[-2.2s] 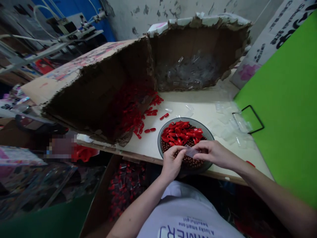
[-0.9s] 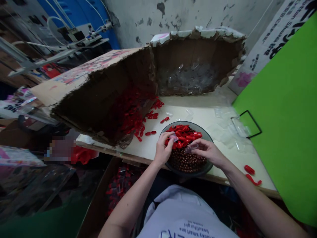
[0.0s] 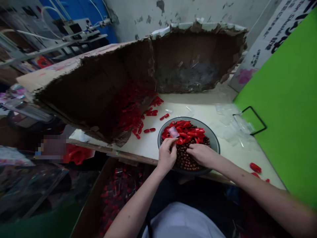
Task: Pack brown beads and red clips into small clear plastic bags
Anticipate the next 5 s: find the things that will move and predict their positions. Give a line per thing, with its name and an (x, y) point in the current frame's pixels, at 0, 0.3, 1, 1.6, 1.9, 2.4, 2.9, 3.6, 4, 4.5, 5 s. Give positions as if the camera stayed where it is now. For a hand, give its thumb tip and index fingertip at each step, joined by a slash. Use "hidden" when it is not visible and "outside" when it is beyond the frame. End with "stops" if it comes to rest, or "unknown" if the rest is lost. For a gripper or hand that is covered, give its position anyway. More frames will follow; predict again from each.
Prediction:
small clear plastic container: (194, 148) (194, 150) (194, 143) (190, 149) (189, 146) (189, 139) (197, 140) (196, 145) (196, 144) (170, 142) (168, 144)
left hand: (175, 143)/(180, 140) (176, 143)/(180, 139) (194, 149)/(196, 139) (191, 152)/(194, 145) (189, 151)/(191, 142) (193, 149)/(193, 137) (199, 150)/(197, 134) (199, 156)/(198, 139) (196, 148)/(195, 140) (171, 140)/(170, 138) (168, 142)/(168, 139)
right hand: (194, 152)/(191, 155) (197, 150)/(194, 147) (200, 147)/(196, 137) (195, 152)/(192, 145) (197, 151)/(194, 145) (202, 151)/(197, 145) (208, 144)/(204, 139) (205, 147)/(201, 143) (203, 146)/(196, 141) (215, 135)/(212, 133) (192, 135)/(192, 134)

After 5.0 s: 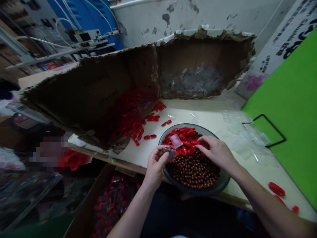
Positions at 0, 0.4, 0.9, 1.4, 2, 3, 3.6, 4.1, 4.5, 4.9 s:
small clear plastic container: (169, 155) (170, 154) (190, 153) (198, 160) (198, 159) (198, 162) (208, 182) (204, 178) (203, 181) (164, 166)
red plastic cap: hidden hidden (203, 150) (214, 169) (209, 154) (204, 157) (219, 184) (213, 175) (214, 181) (173, 164)
left hand: (169, 152)/(169, 149) (170, 152)/(170, 149) (189, 155)/(190, 149) (195, 162)/(196, 156) (201, 161)/(200, 157) (206, 159)/(203, 162) (223, 185)/(216, 187) (210, 171)/(210, 178) (214, 181)/(214, 183) (171, 167)/(171, 163)
right hand: (197, 145)/(197, 144) (193, 141)/(192, 141) (206, 151)/(204, 154) (201, 154)/(194, 154) (212, 157)/(208, 148) (211, 158)/(203, 148) (215, 152)/(192, 149) (224, 138)/(203, 139) (220, 143)/(203, 142) (180, 141)/(179, 135)

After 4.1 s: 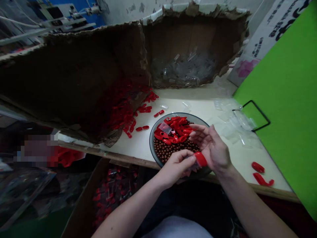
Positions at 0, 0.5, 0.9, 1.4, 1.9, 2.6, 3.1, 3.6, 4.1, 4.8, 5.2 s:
small clear plastic container: (165, 128) (165, 128) (164, 128) (181, 138) (185, 152) (185, 146) (184, 147) (176, 138) (182, 139) stops
small clear plastic container: (193, 163) (192, 166) (153, 155) (94, 192) hidden hidden hidden hidden hidden hidden hidden
red plastic cap: (201, 159) (201, 165) (162, 152) (96, 185) hidden hidden hidden hidden hidden hidden hidden
left hand: (198, 156)/(198, 162) (201, 164)/(201, 167) (160, 156)/(161, 151) (98, 186)/(98, 188) (105, 184)/(103, 183) (180, 154)/(178, 138) (184, 151)/(185, 141) (177, 150)/(174, 133) (183, 150)/(180, 133) stops
right hand: (212, 124)/(192, 126) (208, 129)/(192, 129) (170, 130)/(169, 125) (184, 141)/(183, 140) (186, 155)/(182, 153) (186, 150)/(186, 142) (192, 151)/(190, 144) (192, 151)/(190, 149) (191, 144)/(188, 142) (181, 142)/(177, 138) (195, 131)/(194, 128)

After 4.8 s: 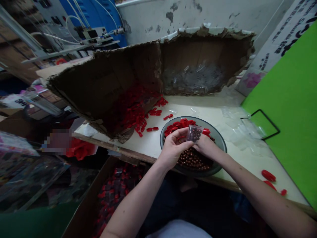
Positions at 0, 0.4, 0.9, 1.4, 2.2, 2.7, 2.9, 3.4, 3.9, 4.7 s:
small clear plastic container: (194, 134) (192, 135) (197, 141) (193, 142) (191, 146) (190, 140) (197, 151) (202, 159) hidden hidden
red plastic cap: hidden (203, 132) (204, 132) (197, 133) (194, 141) (197, 136) (203, 149) (211, 158) (117, 161) hidden
left hand: (195, 143)/(191, 130) (193, 143)/(191, 131) (197, 143)/(196, 138) (197, 140)/(194, 139) (195, 150)/(195, 146) (198, 140)/(197, 142) (205, 149)/(204, 154) (215, 161)/(211, 166) (122, 163)/(118, 165) (189, 144)/(190, 142)
right hand: (189, 142)/(185, 139) (204, 130)/(202, 128) (204, 132)/(200, 128) (202, 135)/(199, 121) (201, 149)/(196, 133) (204, 135)/(200, 122) (207, 121)/(198, 115) (208, 123)/(191, 121) (228, 142)/(230, 140) (217, 141)/(216, 134)

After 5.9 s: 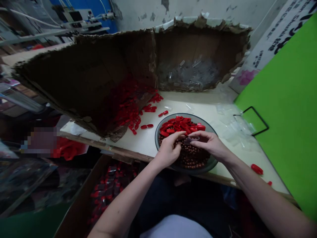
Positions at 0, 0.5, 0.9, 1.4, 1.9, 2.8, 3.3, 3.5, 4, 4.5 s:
small clear plastic container: (191, 139) (190, 137) (189, 137) (189, 140) (186, 139) (185, 139) (188, 144) (189, 145) (189, 144) (190, 147)
red plastic cap: hidden hidden hidden hidden hidden (201, 133) (197, 133) (193, 135) (194, 135) (194, 138)
bunch of red plastic caps: hidden hidden hidden hidden hidden hidden (214, 128) (212, 138) (214, 139) (215, 149)
left hand: (179, 143)/(187, 133) (193, 145)/(192, 131) (191, 147)/(189, 131) (190, 149)/(192, 135) (188, 147)/(188, 135) (188, 149)/(187, 135) (192, 145)/(190, 142) (193, 144)/(192, 141) (194, 143)/(194, 139) (193, 142)/(195, 140)
right hand: (191, 144)/(188, 138) (199, 139)/(195, 134) (192, 150)/(188, 150) (198, 132)/(196, 130) (198, 135)/(196, 134) (201, 134)/(200, 130) (202, 132)/(204, 127) (198, 137)/(202, 134) (200, 137)/(203, 134) (201, 146)/(200, 139)

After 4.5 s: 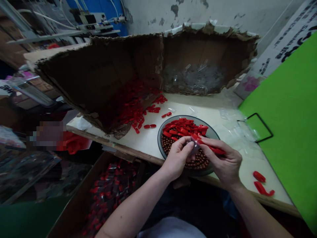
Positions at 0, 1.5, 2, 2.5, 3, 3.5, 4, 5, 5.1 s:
small clear plastic container: (192, 147) (190, 157) (180, 151) hidden hidden hidden hidden hidden hidden
small clear plastic container: hidden hidden hidden hidden hidden (207, 144) (200, 147) (195, 142) (193, 141)
red plastic cap: (197, 139) (199, 158) (188, 149) hidden hidden hidden hidden hidden hidden
left hand: (195, 142)/(197, 141) (199, 158)/(196, 157) (183, 155)/(186, 144) (113, 168)/(103, 163) (176, 147)/(181, 140) (177, 145)/(181, 137) (175, 147)/(181, 137) (185, 146)/(189, 136) (191, 147)/(193, 135)
right hand: (203, 147)/(202, 140) (244, 143)/(230, 139) (239, 157)/(238, 154) (220, 160)/(219, 154) (231, 155)/(231, 149) (209, 147)/(208, 139) (200, 147)/(198, 148) (196, 146)/(195, 140) (196, 145)/(195, 138)

